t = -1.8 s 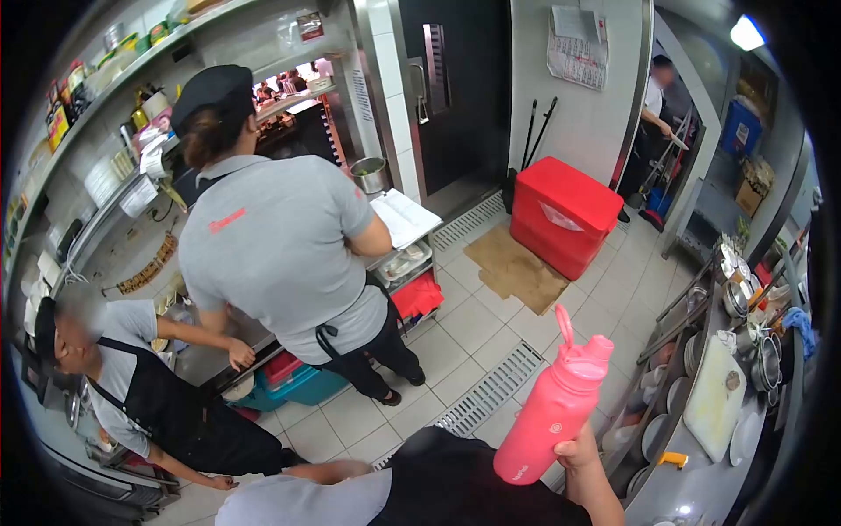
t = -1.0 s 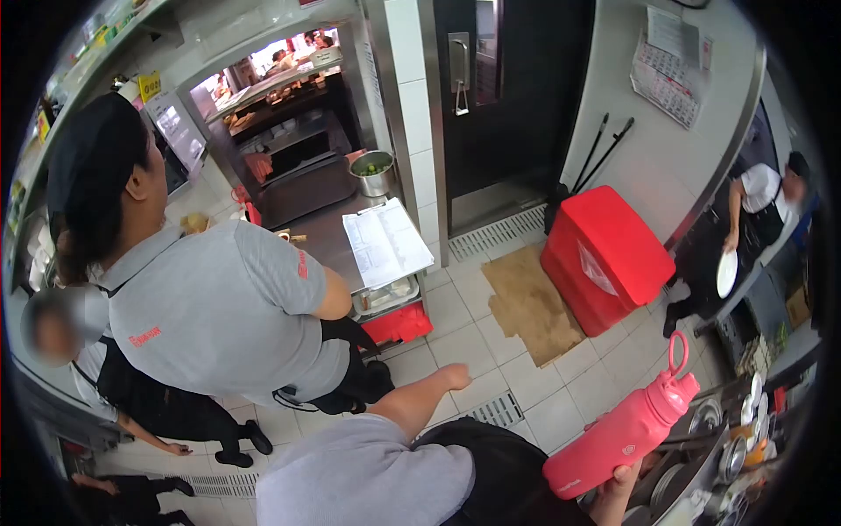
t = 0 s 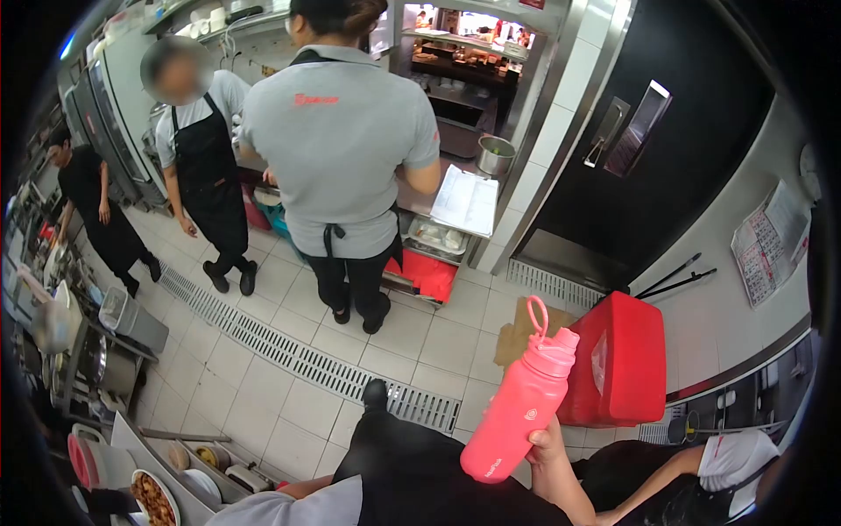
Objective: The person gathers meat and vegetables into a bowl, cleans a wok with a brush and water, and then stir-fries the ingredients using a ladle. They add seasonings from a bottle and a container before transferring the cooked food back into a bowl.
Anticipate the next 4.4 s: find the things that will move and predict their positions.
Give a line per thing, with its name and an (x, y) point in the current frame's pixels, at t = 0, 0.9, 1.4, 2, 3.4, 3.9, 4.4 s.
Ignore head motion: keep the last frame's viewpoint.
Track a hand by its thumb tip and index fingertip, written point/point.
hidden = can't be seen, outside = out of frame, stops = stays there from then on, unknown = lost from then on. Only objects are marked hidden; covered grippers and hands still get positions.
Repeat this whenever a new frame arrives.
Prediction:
pink water bottle: (519, 408) (379, 398) (348, 380) (405, 379) (254, 407) (174, 405) (164, 410)
left hand: (334, 482)/(332, 475) (294, 459)/(288, 456) (270, 453)/(266, 449) (287, 467)/(283, 464) (291, 405)/(295, 392) (218, 415)/(232, 396) (204, 418)/(217, 399)
right hand: (534, 433)/(517, 392) (378, 437)/(382, 372) (354, 423)/(351, 339) (423, 424)/(389, 335) (279, 453)/(239, 365) (188, 448)/(170, 371) (179, 448)/(157, 380)

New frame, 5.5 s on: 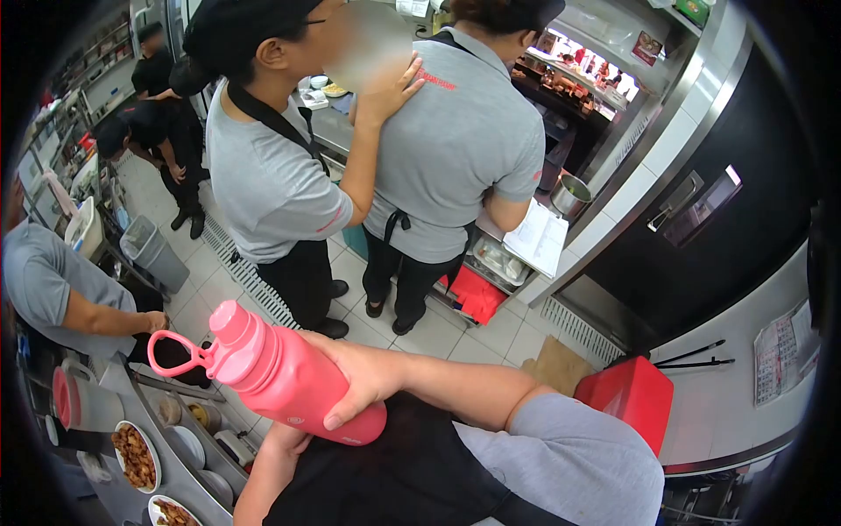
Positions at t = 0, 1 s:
pink water bottle: (296, 377) (309, 337)
left hand: (327, 382)/(335, 367) (329, 361)/(335, 346)
right hand: (334, 430)/(274, 340) (338, 383)/(287, 303)

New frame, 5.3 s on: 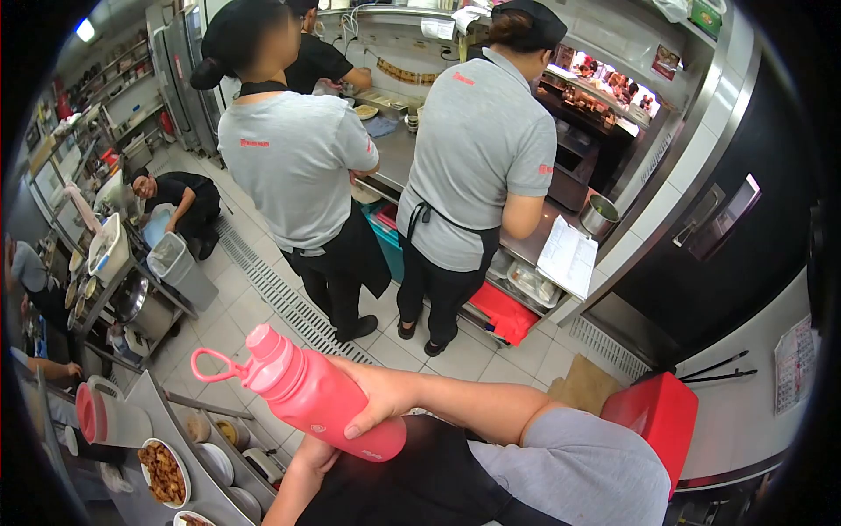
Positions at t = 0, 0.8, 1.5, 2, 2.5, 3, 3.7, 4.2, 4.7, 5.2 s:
pink water bottle: (323, 397) (377, 389) (369, 388) (298, 392) (212, 401) (189, 399) (190, 325) (156, 270) (114, 260) (100, 253)
left hand: (347, 403)/(354, 386) (384, 397)/(383, 380) (377, 394)/(380, 380) (323, 400)/(333, 383) (245, 412)/(257, 390) (226, 412)/(243, 395) (211, 347)/(233, 346) (169, 306)/(183, 301) (126, 287)/(131, 286) (100, 253)/(89, 260)
right hand: (353, 438)/(299, 362) (413, 432)/(349, 353) (402, 431)/(343, 354) (312, 437)/(277, 355) (226, 444)/(210, 369) (196, 439)/(189, 368) (193, 339)/(189, 311) (160, 271)/(153, 269) (116, 267)/(113, 254) (104, 253)/(100, 250)

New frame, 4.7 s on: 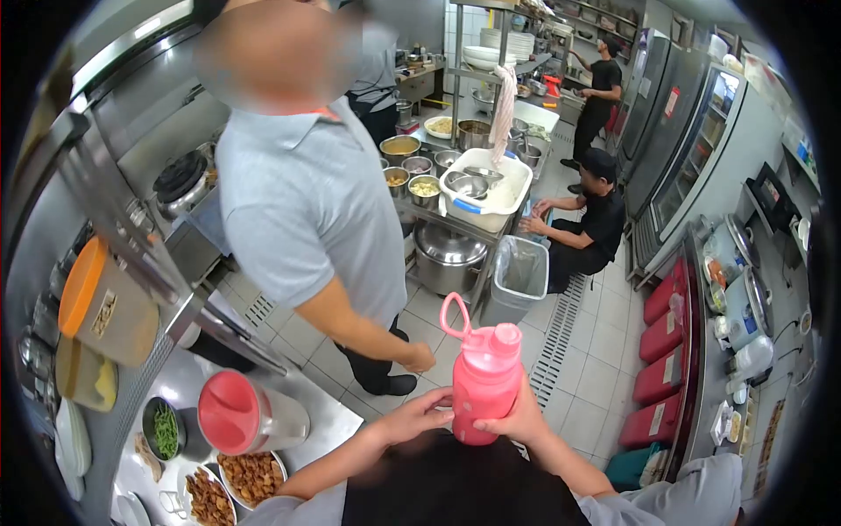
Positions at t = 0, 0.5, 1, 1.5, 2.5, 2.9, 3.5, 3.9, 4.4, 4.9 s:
pink water bottle: (485, 385) (489, 231) (452, 185) (428, 154) (315, 162) (303, 161) (277, 157) (280, 143) (325, 104) (354, 75)
left hand: (453, 418)/(463, 391) (480, 273)/(456, 232) (459, 184)/(428, 163) (432, 171)/(409, 163) (318, 162)/(305, 161) (309, 169)/(299, 168) (281, 160)/(273, 157) (285, 149)/(281, 145) (329, 114)/(329, 109) (354, 87)/(359, 81)
right hand: (475, 425)/(494, 353) (485, 280)/(482, 239) (467, 218)/(443, 194) (442, 188)/(424, 164) (389, 158)/(387, 157) (357, 143)/(359, 143) (311, 141)/(314, 143) (309, 139)/(314, 142) (343, 116)/(348, 119) (359, 96)/(362, 97)

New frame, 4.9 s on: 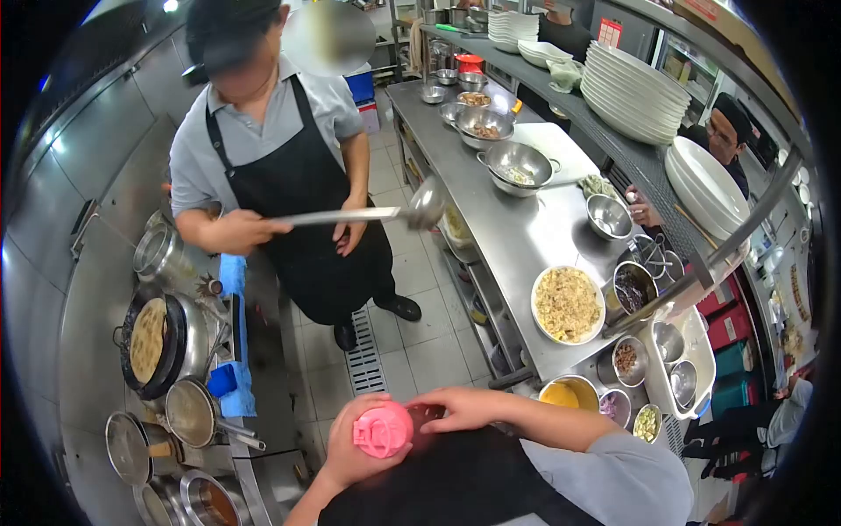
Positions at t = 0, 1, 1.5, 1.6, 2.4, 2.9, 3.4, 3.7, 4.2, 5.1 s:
pink water bottle: (385, 429) (400, 156) (384, 129) (392, 121) (404, 132) (408, 137) (408, 137) (408, 137) hidden hidden
left hand: (407, 440)/(379, 401) (412, 166)/(397, 165) (400, 138)/(392, 140) (403, 138)/(396, 139) (418, 138)/(429, 133) (387, 164)/(387, 165) (323, 198)/(318, 206) (327, 210)/(325, 217) (314, 166)/(312, 169) (349, 132)/(347, 135)
right hand: (426, 433)/(406, 408) (471, 184)/(467, 174) (438, 140)/(443, 138) (429, 131)/(435, 132) (415, 118)/(423, 120) (410, 118)/(417, 119) (409, 105)/(410, 105) (398, 106)/(400, 107) (433, 104)/(440, 109) (485, 122)/(482, 123)

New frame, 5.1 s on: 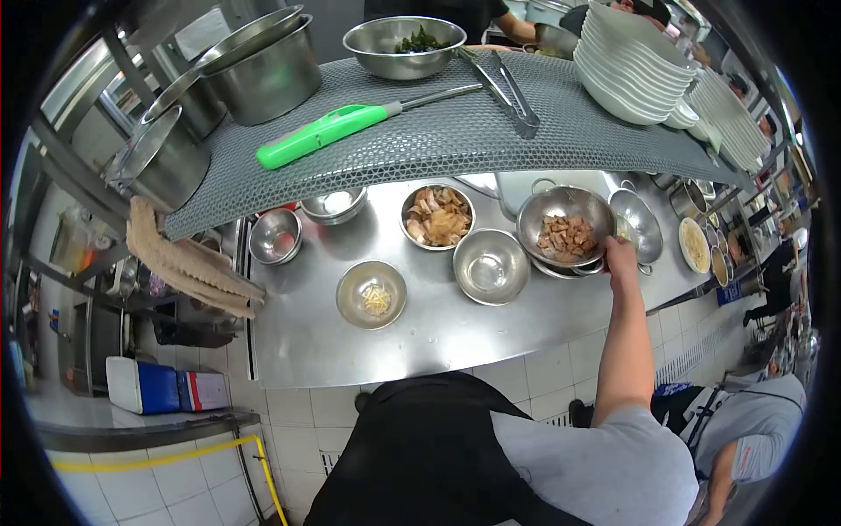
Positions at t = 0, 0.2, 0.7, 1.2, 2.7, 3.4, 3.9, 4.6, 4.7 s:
steel colander with handles: (565, 226) (568, 215) (413, 255) (361, 273) (557, 231) stops
small steel mixing bowl: (371, 295) (371, 295) (371, 295) (371, 295) (371, 295) (360, 304) (258, 345) (225, 334) (225, 335)
metal spoon: hidden hidden hidden hidden hidden (171, 267) (190, 265) stops
left hand: (334, 464)/(333, 465) (325, 441)/(325, 444) (296, 425)/(292, 423) (292, 425)/(290, 424) (276, 433)/(272, 432) (172, 289)/(174, 291) (185, 249)/(190, 253) (179, 256)/(187, 262) (183, 258)/(189, 265)
right hand: (606, 243)/(603, 248) (612, 235)/(606, 240) (463, 276)/(472, 283) (400, 312)/(406, 314) (603, 291)/(592, 295) (392, 323)/(391, 320) (288, 356)/(286, 355) (252, 341)/(251, 342) (251, 343)/(250, 344)

